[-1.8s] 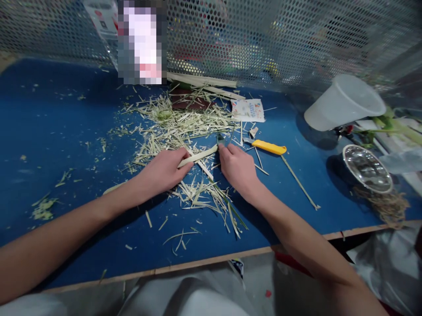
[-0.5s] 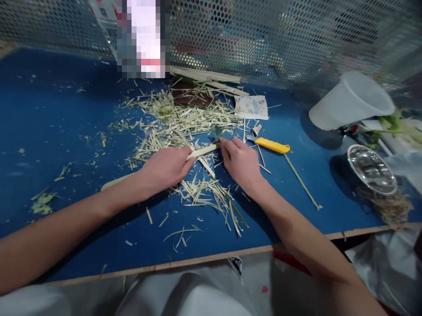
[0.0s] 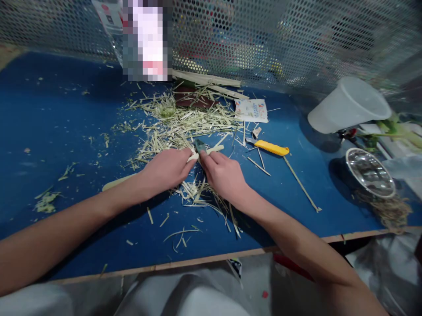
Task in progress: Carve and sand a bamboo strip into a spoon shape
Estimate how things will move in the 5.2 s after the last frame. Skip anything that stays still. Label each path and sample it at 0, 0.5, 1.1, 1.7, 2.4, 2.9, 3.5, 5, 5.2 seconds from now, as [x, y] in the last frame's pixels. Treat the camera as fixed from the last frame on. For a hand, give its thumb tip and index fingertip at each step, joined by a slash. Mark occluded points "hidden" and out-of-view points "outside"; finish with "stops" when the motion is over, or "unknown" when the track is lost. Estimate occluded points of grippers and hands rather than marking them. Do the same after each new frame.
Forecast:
long bamboo strip with spoon-shaped end: [190, 158] [188, 158] [194, 149] [191, 160] [191, 162] [191, 161] [192, 160] [181, 164] [180, 170]
small folded piece of sandpaper: [200, 147] [219, 138] [231, 127] [213, 141] [218, 140] [199, 150] [210, 141] [239, 142] [239, 142]
left hand: [196, 160]/[188, 165] [194, 162]/[191, 158] [194, 150]/[193, 155] [193, 160]/[190, 172] [194, 164]/[189, 173] [192, 165]/[189, 171] [194, 162]/[192, 171] [192, 150]/[182, 156] [191, 153]/[182, 157]
right hand: [211, 159]/[205, 150] [224, 149]/[218, 145] [238, 140]/[230, 133] [216, 156]/[211, 151] [219, 153]/[217, 149] [208, 161]/[203, 158] [215, 151]/[208, 150] [218, 79]/[219, 84] [213, 98]/[219, 104]

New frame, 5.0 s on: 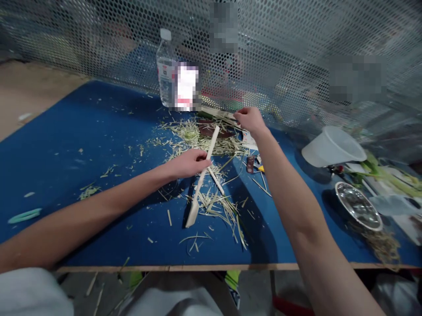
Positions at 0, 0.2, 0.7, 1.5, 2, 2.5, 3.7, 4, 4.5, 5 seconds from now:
long bamboo strip with spoon-shaped end: [203, 175] [201, 179] [201, 178] [202, 160] [200, 149] [184, 132] [182, 163] [218, 162] [193, 188] [190, 190]
brown sandpaper sheet with green back: [216, 130] [218, 129] [239, 99] [240, 131] [247, 159] [237, 164] [241, 158] [242, 162] [244, 155] [236, 158]
left hand: [214, 164]/[204, 168] [211, 167]/[203, 169] [208, 166]/[202, 167] [208, 148]/[203, 154] [203, 138]/[204, 143] [188, 117]/[188, 134] [214, 168]/[207, 170] [221, 165]/[216, 172] [226, 164]/[227, 159] [223, 175]/[227, 162]
right hand: [234, 115]/[233, 118] [227, 128]/[232, 132] [262, 103]/[259, 103] [241, 133]/[240, 127] [242, 161]/[239, 141] [227, 174]/[223, 155] [237, 168]/[232, 151] [233, 172]/[230, 150] [234, 170]/[234, 149] [228, 175]/[221, 153]

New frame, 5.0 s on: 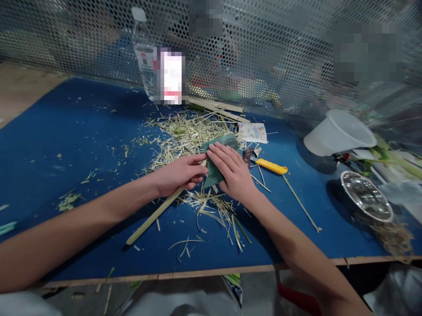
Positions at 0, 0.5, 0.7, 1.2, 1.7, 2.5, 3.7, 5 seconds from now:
long bamboo strip with spoon-shaped end: [177, 193] [164, 188] [165, 189] [165, 191] [165, 194] [165, 195] [159, 195] [159, 188]
brown sandpaper sheet with green back: [218, 158] [216, 161] [224, 155] [222, 154] [218, 156] [224, 156] [222, 155] [226, 152]
left hand: [212, 175]/[218, 159] [208, 163]/[204, 159] [207, 168]/[209, 159] [206, 176]/[213, 158] [208, 178]/[217, 155] [208, 179]/[220, 155] [207, 160]/[198, 160] [194, 167]/[184, 166]
right hand: [220, 174]/[208, 151] [220, 173]/[211, 149] [226, 169]/[218, 145] [221, 168]/[222, 141] [223, 165]/[221, 140] [229, 164]/[219, 138] [228, 166]/[219, 139] [228, 166]/[225, 136]

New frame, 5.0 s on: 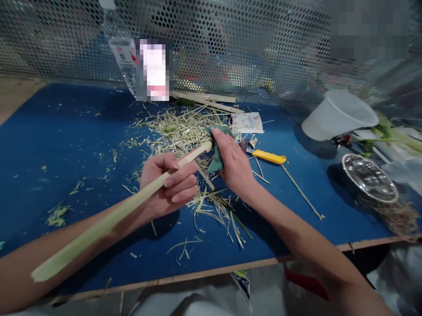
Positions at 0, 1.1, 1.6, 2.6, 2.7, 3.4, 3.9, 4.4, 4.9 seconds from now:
long bamboo strip with spoon-shaped end: [142, 196] [139, 192] [157, 210] [156, 215] [157, 216] [151, 225] [155, 224] [161, 217] [155, 215]
brown sandpaper sheet with green back: [217, 148] [214, 153] [215, 149] [215, 149] [213, 150] [208, 146] [210, 147] [218, 142] [211, 149]
left hand: [180, 169]/[168, 169] [178, 168]/[186, 159] [204, 162]/[205, 157] [197, 170]/[200, 164] [196, 170]/[199, 164] [193, 168]/[167, 183] [193, 171]/[169, 187] [198, 170]/[203, 165] [199, 173]/[203, 163]
right hand: [221, 162]/[213, 131] [221, 164]/[213, 133] [225, 164]/[208, 143] [215, 165]/[214, 138] [215, 166]/[213, 139] [213, 167]/[203, 146] [214, 167]/[209, 141] [219, 167]/[208, 136] [218, 173]/[198, 144]

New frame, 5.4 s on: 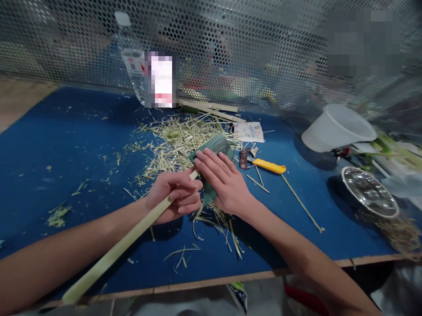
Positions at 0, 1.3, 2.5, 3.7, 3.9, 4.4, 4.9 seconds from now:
long bamboo strip with spoon-shaped end: [145, 224] [158, 211] [171, 208] [177, 201] [176, 203] [177, 209] [194, 181]
brown sandpaper sheet with green back: [211, 161] [222, 152] [239, 153] [231, 154] [225, 159] [247, 148] [223, 157]
left hand: [198, 185]/[204, 169] [203, 188]/[211, 170] [213, 198]/[213, 166] [209, 162]/[201, 182] [215, 169]/[216, 177] [217, 186]/[222, 182] [212, 182]/[221, 165]
right hand: [218, 181]/[201, 153] [226, 174]/[214, 141] [247, 146]/[245, 132] [244, 144]/[231, 134] [240, 147]/[221, 141] [274, 134]/[257, 125] [245, 142]/[229, 144]

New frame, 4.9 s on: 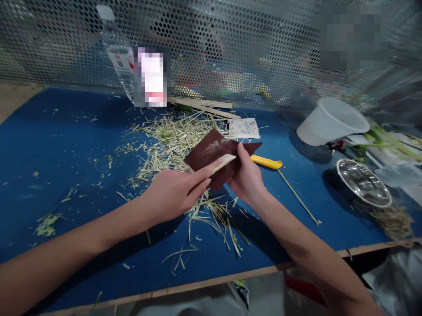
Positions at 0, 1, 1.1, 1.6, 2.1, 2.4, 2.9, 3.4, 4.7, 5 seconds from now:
long bamboo strip with spoon-shaped end: [188, 183] [169, 170] [169, 172] [176, 169] [182, 177] [174, 172] [170, 179] [167, 178] [169, 193] [169, 205]
brown sandpaper sheet with green back: [218, 156] [229, 152] [234, 145] [230, 150] [222, 158] [235, 150] [226, 151] [227, 152] [231, 156] [227, 156]
left hand: [206, 183]/[216, 165] [191, 167]/[194, 156] [190, 168]/[194, 158] [200, 165]/[204, 168] [206, 173]/[212, 157] [193, 167]/[202, 151] [190, 175]/[209, 156] [185, 172]/[206, 158] [193, 167]/[202, 164] [201, 175]/[211, 170]
right hand: [239, 141]/[223, 142] [245, 140]/[234, 138] [253, 136]/[243, 134] [247, 138]/[239, 136] [238, 143]/[225, 143] [255, 136]/[243, 134] [243, 143]/[231, 137] [241, 146]/[234, 138] [241, 141]/[236, 141] [241, 142]/[234, 139]

